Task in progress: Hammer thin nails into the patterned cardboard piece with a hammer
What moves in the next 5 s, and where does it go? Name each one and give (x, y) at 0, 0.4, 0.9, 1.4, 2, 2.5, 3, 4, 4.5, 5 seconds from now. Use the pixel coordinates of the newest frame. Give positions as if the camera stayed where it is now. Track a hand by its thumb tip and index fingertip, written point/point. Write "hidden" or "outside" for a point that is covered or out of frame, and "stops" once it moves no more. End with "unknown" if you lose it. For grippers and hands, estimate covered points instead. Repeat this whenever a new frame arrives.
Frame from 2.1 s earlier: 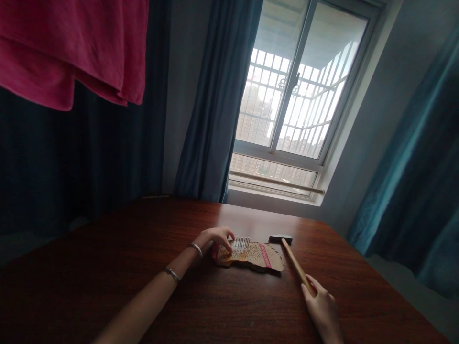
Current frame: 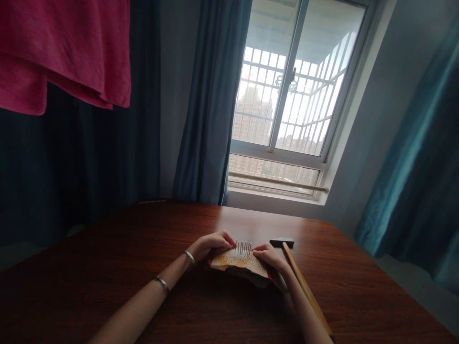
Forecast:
wooden-handled hammer: (302, 282) (302, 282) (302, 282) (302, 282) (302, 282) (302, 282) (306, 287) (242, 241) (193, 221) (173, 226)
patterned cardboard piece: (242, 263) (242, 266) (242, 266) (253, 247) (328, 263) (329, 268) (329, 267) (328, 267) (325, 265) (323, 263)
left hand: (231, 249)/(236, 249) (231, 249)/(235, 248) (231, 246)/(235, 245) (225, 231)/(226, 233) (227, 233)/(227, 234) (237, 240)/(239, 238) (313, 274)/(288, 246) (252, 236)/(253, 218) (196, 223)/(202, 213) (184, 224)/(190, 215)
right hand: (253, 253)/(251, 258) (251, 254)/(249, 253) (252, 253)/(250, 251) (270, 239)/(266, 238) (339, 260)/(340, 265) (346, 270)/(349, 265) (350, 272)/(349, 271) (348, 273)/(346, 272) unknown

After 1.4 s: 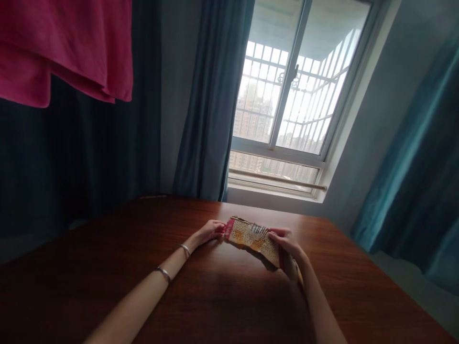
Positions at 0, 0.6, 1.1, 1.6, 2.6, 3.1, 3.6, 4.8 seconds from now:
wooden-handled hammer: (299, 275) (299, 275) (299, 275) (303, 279) (242, 235) (194, 216) (175, 220) (171, 223)
patterned cardboard piece: (253, 241) (325, 257) (326, 262) (327, 262) (325, 262) (323, 259) (320, 257) (206, 251)
left hand: (226, 226)/(227, 228) (227, 227)/(227, 229) (237, 235)/(239, 232) (310, 267)/(287, 241) (252, 231)/(253, 213) (198, 218)/(203, 208) (185, 218)/(191, 210) (193, 232)/(199, 233)
right hand: (270, 234)/(266, 233) (336, 254)/(336, 259) (342, 264)/(345, 259) (345, 266)/(345, 265) (344, 266)/(342, 266) unknown

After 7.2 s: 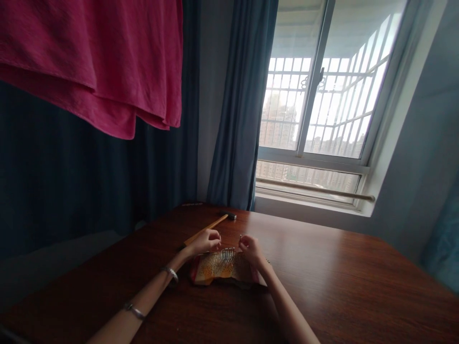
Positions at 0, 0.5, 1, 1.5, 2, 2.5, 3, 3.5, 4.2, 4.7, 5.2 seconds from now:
left hand: (220, 242)/(221, 244) (211, 241)/(212, 242) (215, 240)/(216, 240) (222, 256)/(222, 260) (222, 242)/(220, 245) (210, 245)/(211, 247) (223, 257)/(225, 257) (226, 254)/(225, 258) (226, 250)/(223, 252) (213, 243)/(211, 244) (221, 251)/(221, 250)
right hand: (241, 244)/(238, 244) (237, 245)/(233, 245) (237, 244)/(234, 240) (235, 259)/(234, 256) (239, 241)/(236, 242) (237, 248)/(235, 250) (235, 255)/(233, 252) (234, 255)/(233, 255) (234, 247)/(234, 248) (235, 247)/(234, 251) (236, 247)/(234, 247)

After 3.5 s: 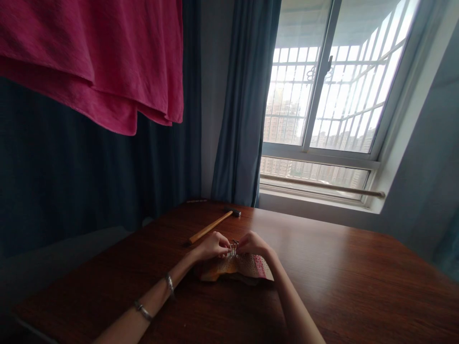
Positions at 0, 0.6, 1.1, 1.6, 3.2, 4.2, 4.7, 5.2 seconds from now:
patterned cardboard piece: (234, 266) (234, 266) (234, 266) (234, 266) (234, 266) (233, 269) (232, 266) (251, 275)
left hand: (232, 251)/(231, 254) (231, 247)/(228, 249) (218, 239)/(217, 241) (226, 247)/(226, 247) (221, 239)/(228, 238) (237, 259)/(234, 249) (238, 248)/(235, 248) (252, 253)/(248, 257)
right hand: (239, 252)/(238, 251) (240, 244)/(239, 245) (240, 243)/(239, 248) (242, 244)/(239, 244) (235, 243)/(230, 232) (240, 262)/(242, 250) (240, 262)/(242, 250) (261, 267)/(259, 251)

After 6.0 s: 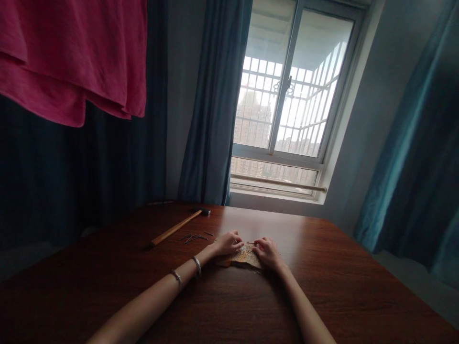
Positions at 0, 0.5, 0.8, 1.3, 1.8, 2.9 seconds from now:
left hand: (244, 245)/(241, 247) (235, 264)/(244, 236) (237, 262)/(242, 236) (235, 259)/(240, 235) (194, 230)/(196, 231) (198, 232)/(198, 233)
right hand: (254, 249)/(254, 244) (255, 246)/(255, 243) (252, 255)/(254, 241) (250, 262)/(256, 240) (254, 254)/(259, 232) (257, 249)/(261, 235)

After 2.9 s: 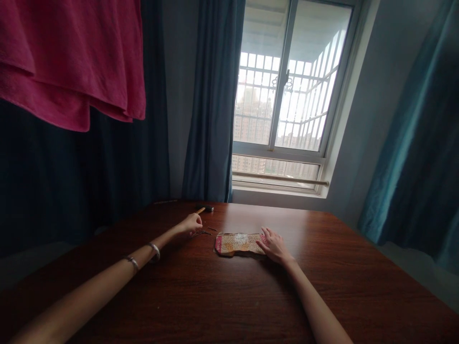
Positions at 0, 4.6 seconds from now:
wooden-handled hammer: (188, 220) (239, 220)
right hand: (258, 242)/(263, 228) (237, 228)/(240, 233)

